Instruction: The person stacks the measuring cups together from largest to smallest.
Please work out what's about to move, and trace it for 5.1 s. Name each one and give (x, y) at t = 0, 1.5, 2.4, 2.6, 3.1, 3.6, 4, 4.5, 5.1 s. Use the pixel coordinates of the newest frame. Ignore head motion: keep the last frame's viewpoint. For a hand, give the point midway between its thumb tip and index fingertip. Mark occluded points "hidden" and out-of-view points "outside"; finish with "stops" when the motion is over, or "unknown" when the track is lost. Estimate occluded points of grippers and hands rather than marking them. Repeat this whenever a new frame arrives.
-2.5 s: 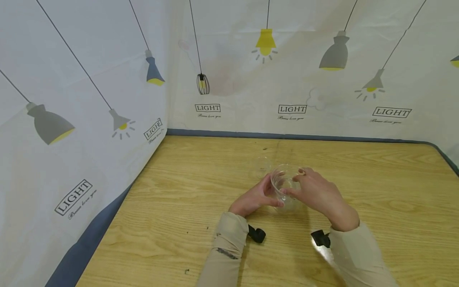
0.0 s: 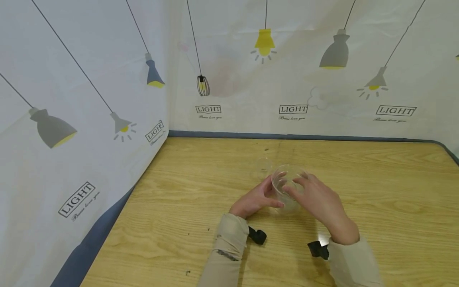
left hand: (281, 184) (281, 184) (282, 184) (282, 185) (282, 185) (281, 185) (281, 184) (277, 179) (271, 174)

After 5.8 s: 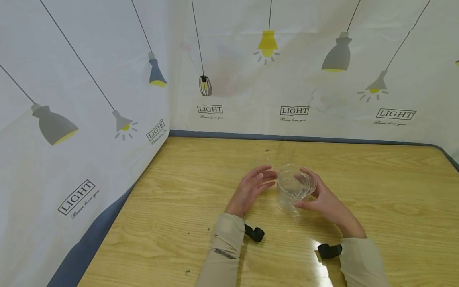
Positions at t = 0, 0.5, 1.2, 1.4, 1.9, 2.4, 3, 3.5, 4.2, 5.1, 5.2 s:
left hand: (265, 169) (255, 169) (252, 165) (254, 164) (257, 163) (262, 163) (264, 162) stops

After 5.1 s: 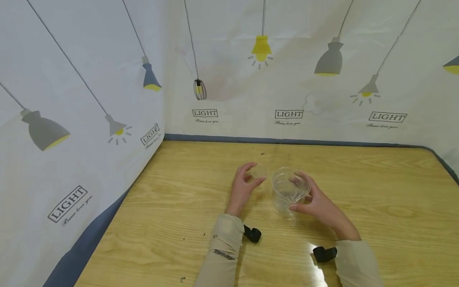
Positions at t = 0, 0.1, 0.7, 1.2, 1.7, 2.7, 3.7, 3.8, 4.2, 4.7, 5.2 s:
small clear measuring cup: (257, 173) (257, 173) (257, 173) (257, 173) (255, 172) (261, 166) (264, 166) (265, 166) (270, 167) (275, 167) (279, 168)
left hand: (259, 168) (260, 169) (260, 170) (260, 169) (257, 167) (262, 162) (265, 161) (266, 161) (270, 162) (275, 163) (278, 164)

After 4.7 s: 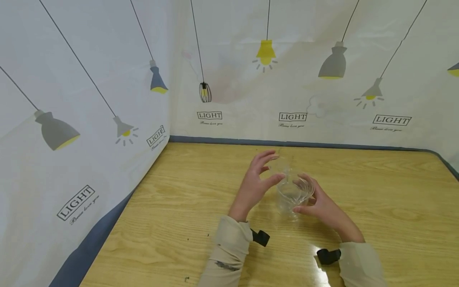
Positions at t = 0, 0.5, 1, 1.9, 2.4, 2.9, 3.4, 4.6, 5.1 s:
small clear measuring cup: (280, 168) (283, 169) (286, 171) (287, 176) (288, 180) (289, 184) (289, 186) (290, 189) (291, 190)
left hand: (279, 164) (283, 165) (285, 167) (287, 172) (288, 175) (289, 179) (290, 182) (289, 185) (290, 187)

